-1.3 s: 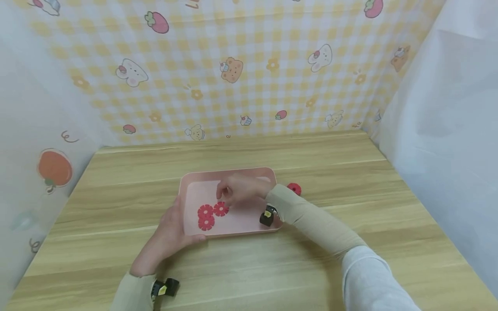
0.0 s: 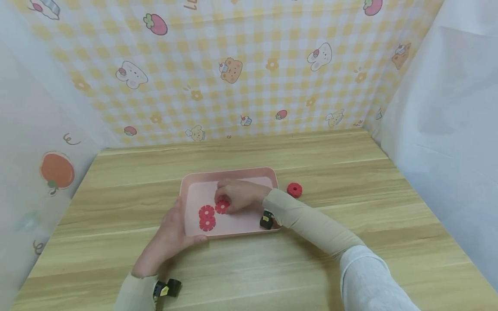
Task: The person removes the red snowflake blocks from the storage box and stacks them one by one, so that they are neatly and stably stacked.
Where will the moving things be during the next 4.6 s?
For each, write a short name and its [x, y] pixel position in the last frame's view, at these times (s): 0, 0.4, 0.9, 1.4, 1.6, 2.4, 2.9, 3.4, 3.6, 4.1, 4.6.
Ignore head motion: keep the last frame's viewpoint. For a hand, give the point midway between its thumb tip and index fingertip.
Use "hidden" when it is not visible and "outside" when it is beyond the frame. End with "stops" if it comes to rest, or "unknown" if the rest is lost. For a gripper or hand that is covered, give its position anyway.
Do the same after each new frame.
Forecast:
red snowflake block: [223, 206] [222, 205] [223, 205] [224, 199] [228, 194] [269, 178] [291, 183] [295, 187] stops
right hand: [217, 211] [219, 207] [220, 207] [224, 202] [226, 198] [267, 180] [290, 186] [295, 190] [294, 190] [294, 185] [280, 179]

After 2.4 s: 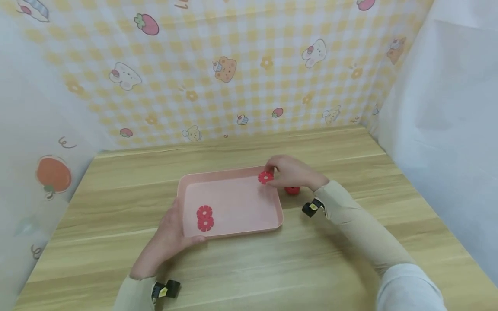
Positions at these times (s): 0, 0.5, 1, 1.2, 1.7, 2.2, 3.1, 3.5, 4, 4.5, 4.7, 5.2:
red snowflake block: [265, 177] [288, 182] [292, 185] stops
red snowflake block: [205, 223] [205, 223] [205, 223] [205, 223] [205, 223] [205, 223] [205, 223] [205, 223] [204, 223] [206, 212] stops
right hand: [263, 179] [287, 184] [292, 189] [291, 188] [291, 183] [276, 178] [226, 193] [210, 212] [206, 221] [206, 211] [203, 213] [202, 216]

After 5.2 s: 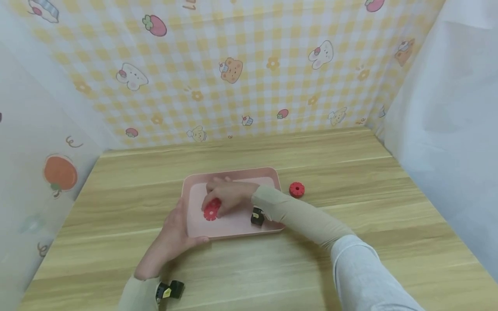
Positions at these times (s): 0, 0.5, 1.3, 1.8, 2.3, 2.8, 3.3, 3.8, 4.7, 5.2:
red snowflake block: [211, 213] [211, 212] [227, 197] [251, 190] [275, 181] [293, 184] [297, 186] stops
right hand: [207, 216] [207, 216] [225, 203] [246, 194] [270, 184] [289, 186] [294, 188] [293, 186] [256, 178] [235, 183]

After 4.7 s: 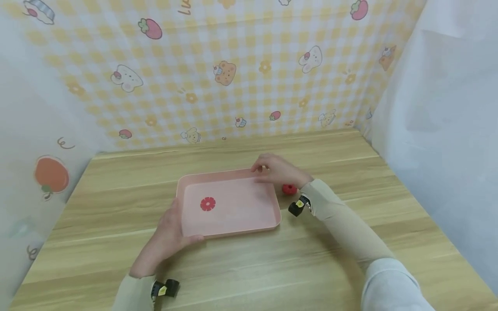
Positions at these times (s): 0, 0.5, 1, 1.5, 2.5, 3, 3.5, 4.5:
red snowflake block: [208, 204] [208, 204] [208, 204] [207, 203] [211, 197] [226, 186] [247, 181] [289, 182]
right hand: [250, 177] [230, 182] [211, 194] [205, 204] [208, 200] [222, 189] [245, 183] [288, 184]

